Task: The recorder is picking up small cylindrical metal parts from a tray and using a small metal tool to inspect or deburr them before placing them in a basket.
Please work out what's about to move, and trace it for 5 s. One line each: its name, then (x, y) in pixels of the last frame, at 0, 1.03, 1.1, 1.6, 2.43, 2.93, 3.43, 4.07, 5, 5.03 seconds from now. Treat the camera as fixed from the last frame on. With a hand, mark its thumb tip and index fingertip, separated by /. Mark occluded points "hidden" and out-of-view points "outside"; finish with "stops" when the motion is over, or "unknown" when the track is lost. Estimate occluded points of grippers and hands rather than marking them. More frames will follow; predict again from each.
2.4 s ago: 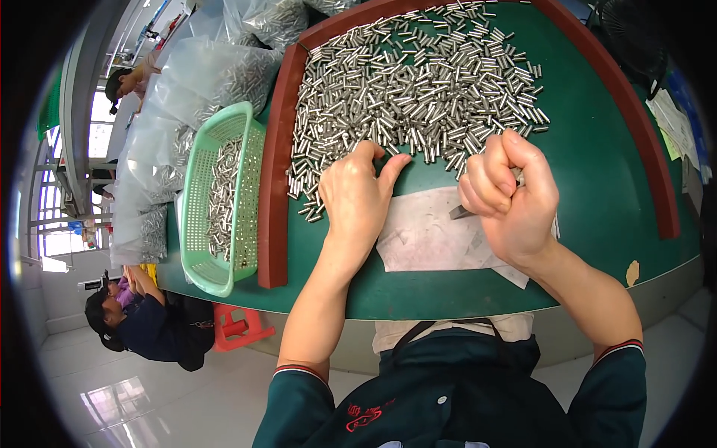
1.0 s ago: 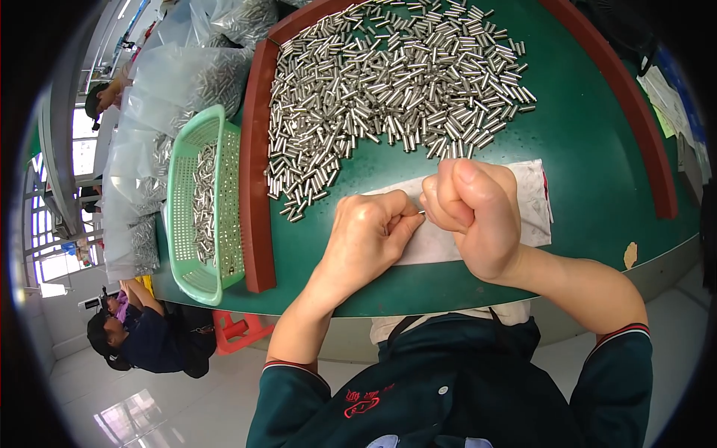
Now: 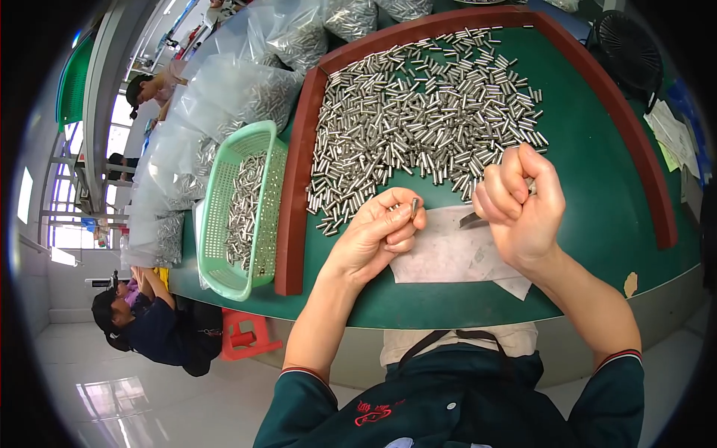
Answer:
flat metal deburring tool: hidden (467, 225) (467, 226) (457, 229) (447, 228) (463, 216) (466, 217) (467, 219) (448, 230) (448, 230)
small steel pin: hidden hidden (407, 178) (443, 235) (443, 236) (442, 236) (392, 194) hidden hidden hidden
small steel pin: hidden hidden hidden hidden hidden hidden hidden (403, 164) (440, 235) (440, 235)
left hand: (404, 205)/(415, 204) (398, 175)/(401, 168) (399, 180)/(399, 175) (434, 239)/(425, 237) (434, 239)/(424, 239) (435, 240)/(428, 234) (382, 192)/(389, 190) (396, 171)/(392, 167) (427, 240)/(421, 238) (427, 240)/(421, 238)

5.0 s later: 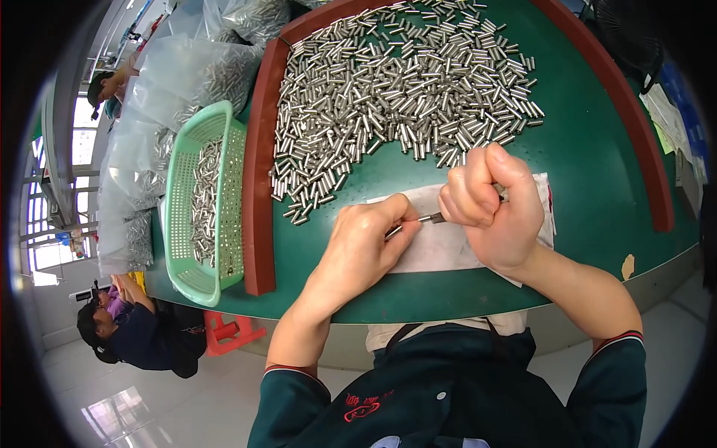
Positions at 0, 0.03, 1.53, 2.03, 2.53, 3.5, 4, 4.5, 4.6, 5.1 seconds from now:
flat metal deburring tool: (439, 217) (439, 217) (462, 210) (456, 213) (459, 211) (458, 211) stops
small steel pin: (425, 218) (425, 218) (383, 187) hidden hidden hidden hidden hidden hidden hidden
handful of steel pins: (393, 232) (393, 232) (358, 215) (341, 173) (347, 183) (351, 189) (350, 190) (352, 189) (351, 190) hidden
left hand: (410, 225)/(403, 223) (410, 225)/(403, 223) (371, 186)/(382, 182) (355, 149)/(356, 146) (334, 176)/(372, 155) (336, 184)/(379, 159) (336, 176)/(379, 162) (336, 170)/(380, 158) (336, 169)/(376, 160) (139, 214)/(147, 200)
right hand: (489, 145)/(493, 204) (488, 144)/(494, 205) (515, 119)/(522, 174) (504, 122)/(514, 176) (509, 119)/(518, 175) (508, 121)/(520, 173) unknown

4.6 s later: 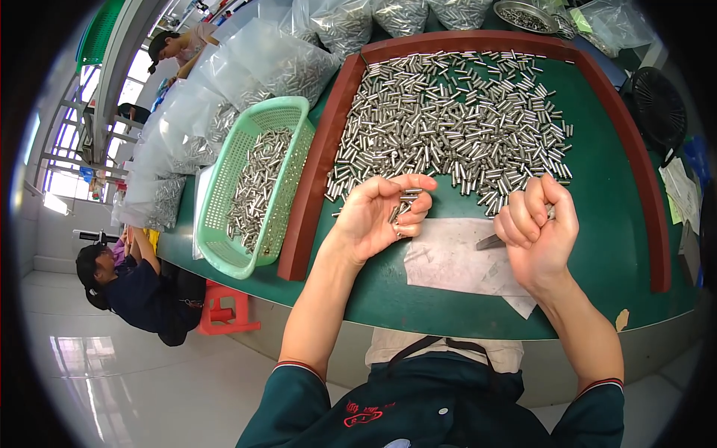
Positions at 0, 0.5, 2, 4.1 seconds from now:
left hand: (395, 185)/(429, 186) (206, 170)/(218, 161) (310, 155)/(298, 142) (453, 253)/(448, 251)
right hand: (542, 175)/(542, 220) (539, 181)/(534, 228) (498, 281)/(516, 282) (528, 188)/(524, 236)

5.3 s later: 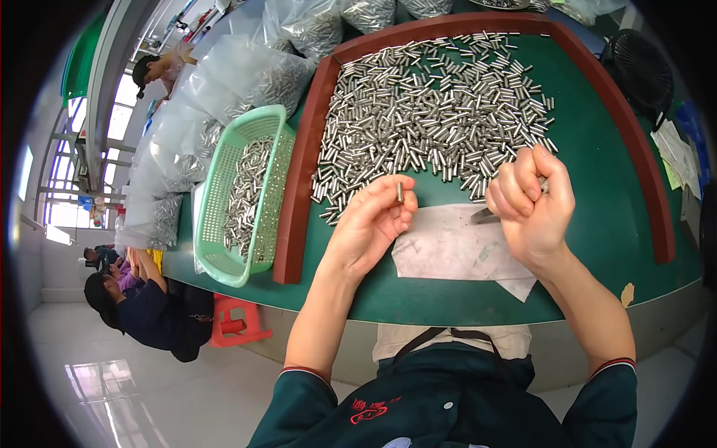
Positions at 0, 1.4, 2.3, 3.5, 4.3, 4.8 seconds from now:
flat metal deburring tool: (483, 216) (475, 219) (458, 234) (475, 217) (474, 221) (460, 232)
small steel pin: hidden hidden (446, 239) (403, 199) hidden hidden
left hand: (387, 187)/(403, 190) (445, 248)/(449, 238) (436, 243)/(428, 241) (388, 183)/(409, 189) (419, 212)/(416, 210) (430, 242)/(424, 238)
right hand: (535, 145)/(536, 194) (528, 154)/(529, 206) (502, 172)/(502, 223) (528, 149)/(529, 198) (523, 154)/(524, 203) (502, 171)/(504, 222)

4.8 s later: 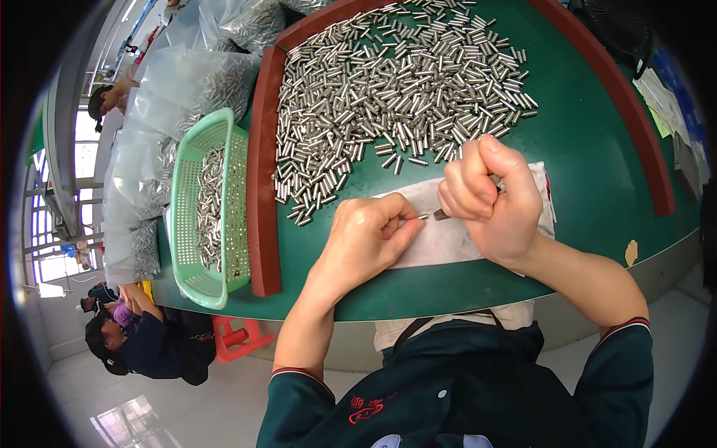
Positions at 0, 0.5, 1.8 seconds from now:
left hand: (410, 225)/(403, 222) (412, 225)/(403, 225) (382, 139)/(387, 157)
right hand: (481, 135)/(492, 195) (475, 137)/(484, 197) (531, 119)/(482, 113)

